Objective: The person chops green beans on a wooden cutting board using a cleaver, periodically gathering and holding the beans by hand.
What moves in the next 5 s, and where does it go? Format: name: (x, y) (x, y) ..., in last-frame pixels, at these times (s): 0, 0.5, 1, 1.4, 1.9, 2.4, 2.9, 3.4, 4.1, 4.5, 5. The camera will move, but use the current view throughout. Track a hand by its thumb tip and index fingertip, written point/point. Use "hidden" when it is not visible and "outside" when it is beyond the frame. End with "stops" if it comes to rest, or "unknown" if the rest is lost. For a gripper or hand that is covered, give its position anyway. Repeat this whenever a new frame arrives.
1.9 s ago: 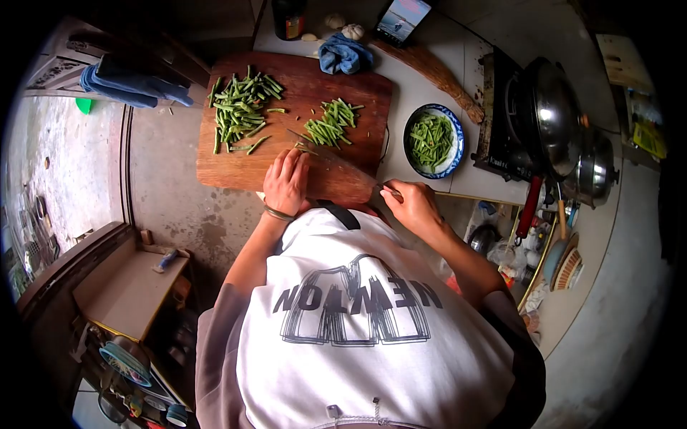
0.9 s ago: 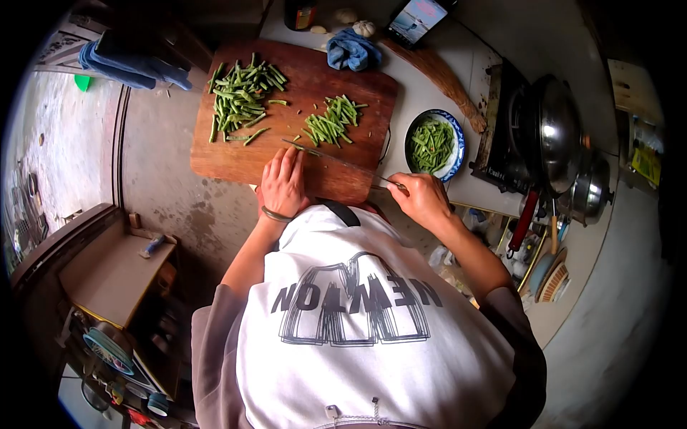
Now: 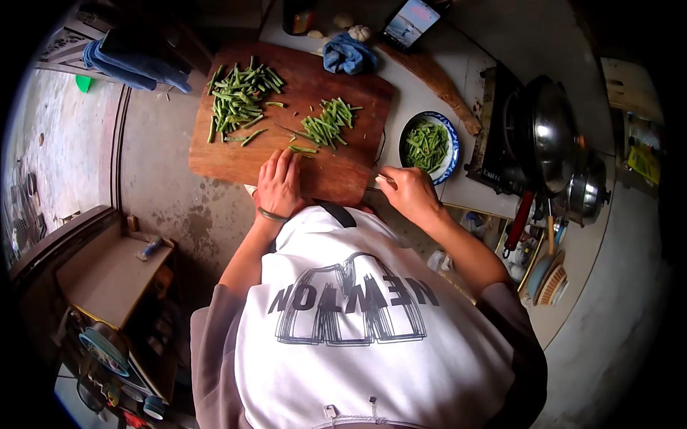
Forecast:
green bean piece: (302, 151) (305, 152) (304, 151) (299, 151) (298, 152) (303, 146) (317, 139) hidden hidden hidden hidden
left hand: (297, 175)/(296, 151) (297, 174)/(295, 153) (299, 179)/(298, 151) (293, 174)/(292, 154) (294, 171)/(292, 150) (297, 167)/(293, 148) (259, 131)/(259, 122) (282, 90)/(287, 82) (288, 161)/(295, 150) stops
right hand: (379, 179)/(384, 177) (380, 183)/(381, 177) (372, 179)/(375, 174) (376, 185)/(380, 184) (376, 184)/(379, 181) (371, 180)/(374, 178) (386, 181)/(392, 182) (384, 197)/(390, 197) (374, 188)/(383, 189) (374, 188)/(381, 188) (364, 189)/(368, 184)

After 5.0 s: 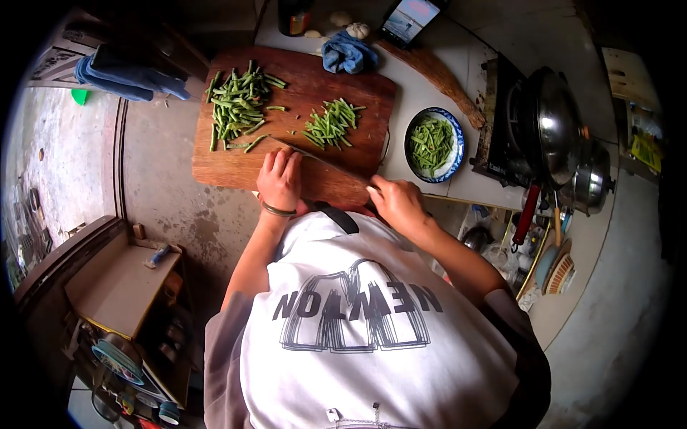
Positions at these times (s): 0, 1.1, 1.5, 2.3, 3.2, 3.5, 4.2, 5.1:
steel cleaver: (324, 163) (330, 157) (330, 152) (337, 154) (337, 157) (338, 157) (333, 161) (323, 157)
left hand: (294, 162)/(299, 153) (296, 156)/(300, 150) (295, 156)/(298, 151) (228, 159)/(221, 154) (297, 163)/(304, 152) stops
right hand: (371, 190)/(375, 185) (375, 185)/(384, 188) (378, 180)/(385, 182) (383, 185)/(394, 187) (380, 195)/(391, 197) (380, 190)/(392, 192) (381, 191)/(389, 188) (370, 182)/(378, 182)

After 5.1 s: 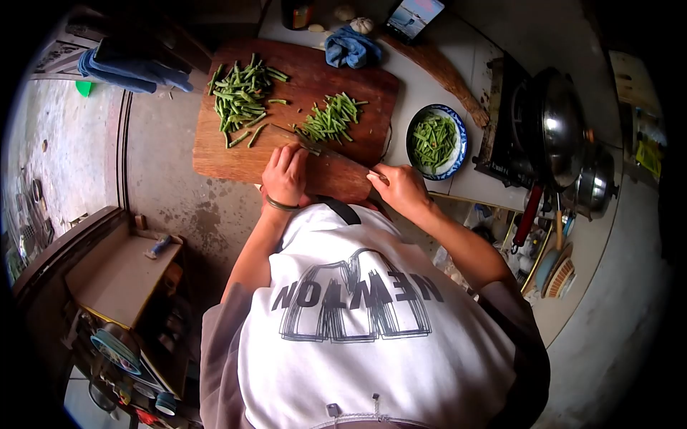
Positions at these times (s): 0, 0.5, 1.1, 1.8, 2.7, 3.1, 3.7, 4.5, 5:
steel cleaver: (323, 151) (317, 147) (329, 150) (338, 151) (338, 149) (336, 147) (337, 145) (338, 145) (334, 152)
left hand: (300, 157)/(305, 151) (300, 159)/(306, 151) (296, 160)/(301, 147) (296, 162)/(301, 148) (226, 156)/(223, 146) (238, 148)/(235, 140) (218, 99)/(221, 94) (294, 156)/(302, 142) (294, 155)/(301, 144)
right hand: (370, 178)/(378, 178) (365, 171)/(373, 170) (379, 176)/(387, 177) (382, 174)/(386, 173) (387, 179)/(395, 178) (382, 184)/(393, 186) (381, 186)/(394, 191) (380, 182)/(393, 185) (382, 181)/(390, 180)

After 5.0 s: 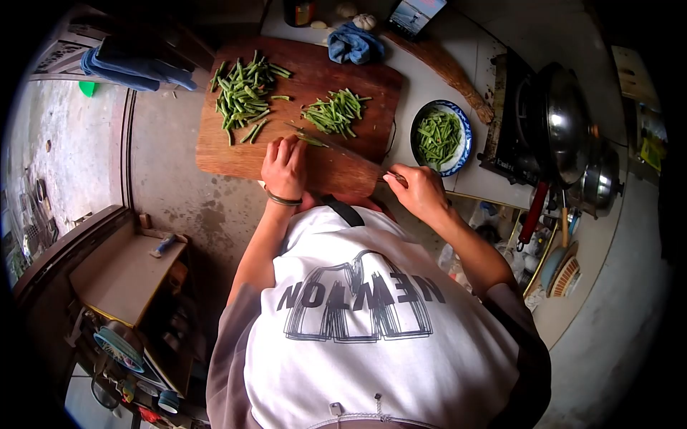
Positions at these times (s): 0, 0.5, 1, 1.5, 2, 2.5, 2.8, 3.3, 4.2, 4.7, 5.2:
steel cleaver: (338, 148) (334, 144) (339, 134) (339, 137) (342, 139) (334, 141) (346, 139) (338, 155) (330, 160) (328, 157) (333, 155)
left hand: (297, 151)/(304, 140) (296, 153)/(304, 140) (298, 150)/(303, 139) (302, 145)/(309, 128) (303, 151)/(308, 128) (304, 152)/(310, 131) (301, 155)/(308, 132) (299, 154)/(303, 134) (231, 131)/(229, 116) (213, 77)/(208, 77) (231, 61)/(217, 66)
right hand: (386, 177)/(394, 176) (386, 165)/(390, 163) (392, 163)/(401, 164) (389, 164)/(397, 165) (387, 165)/(393, 163) (380, 173)/(386, 169) (386, 172)/(394, 172) (375, 190)/(382, 192) (371, 199)/(378, 201) stops

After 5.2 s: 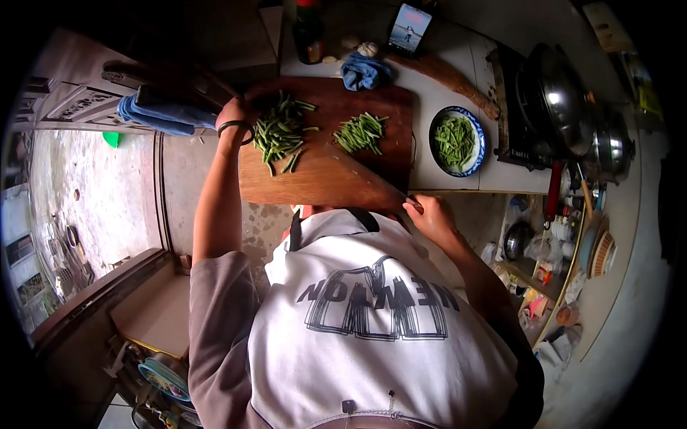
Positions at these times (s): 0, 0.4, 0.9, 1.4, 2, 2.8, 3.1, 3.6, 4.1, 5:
steel cleaver: (365, 173) (370, 169) (374, 155) (368, 161) (371, 167) (368, 166) (366, 163) (361, 154) (364, 161) (355, 172)
green bean piece: hidden (259, 111) (299, 162) (345, 162) (346, 163) (347, 162) (345, 162) (345, 160) (338, 158) (335, 160)
left hand: (259, 102)/(246, 108) (258, 113)/(260, 118) (311, 158)/(307, 154) (340, 171)/(342, 163) (338, 170)/(342, 163) (338, 168)/(342, 163) (338, 168)/(342, 163) (337, 169)/(343, 160) (335, 168)/(340, 158) (332, 168)/(336, 160)
right hand: (405, 205)/(412, 205) (408, 200)/(417, 202) (415, 188)/(427, 194) (416, 179)/(422, 178) (418, 181)/(423, 179) (406, 179)/(414, 179) (416, 180)/(424, 181) (405, 177)/(416, 180) (406, 188)/(416, 190) (401, 198)/(406, 192)

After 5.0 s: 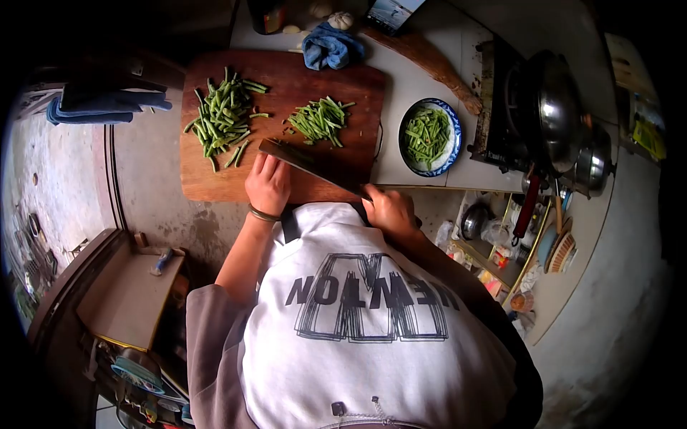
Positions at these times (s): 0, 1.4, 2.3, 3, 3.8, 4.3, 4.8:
steel cleaver: (309, 166) (332, 151) (322, 169) (319, 165) (319, 170) (313, 171) (321, 174)
left hand: (283, 164)/(288, 155) (281, 167)/(288, 156) (293, 177)/(293, 162) stops
right hand: (361, 199)/(366, 193) (378, 190)/(387, 192) (377, 194)/(383, 190) (372, 189)/(382, 189) (369, 198)/(379, 199) (360, 196)/(369, 196) (370, 205)/(377, 202)

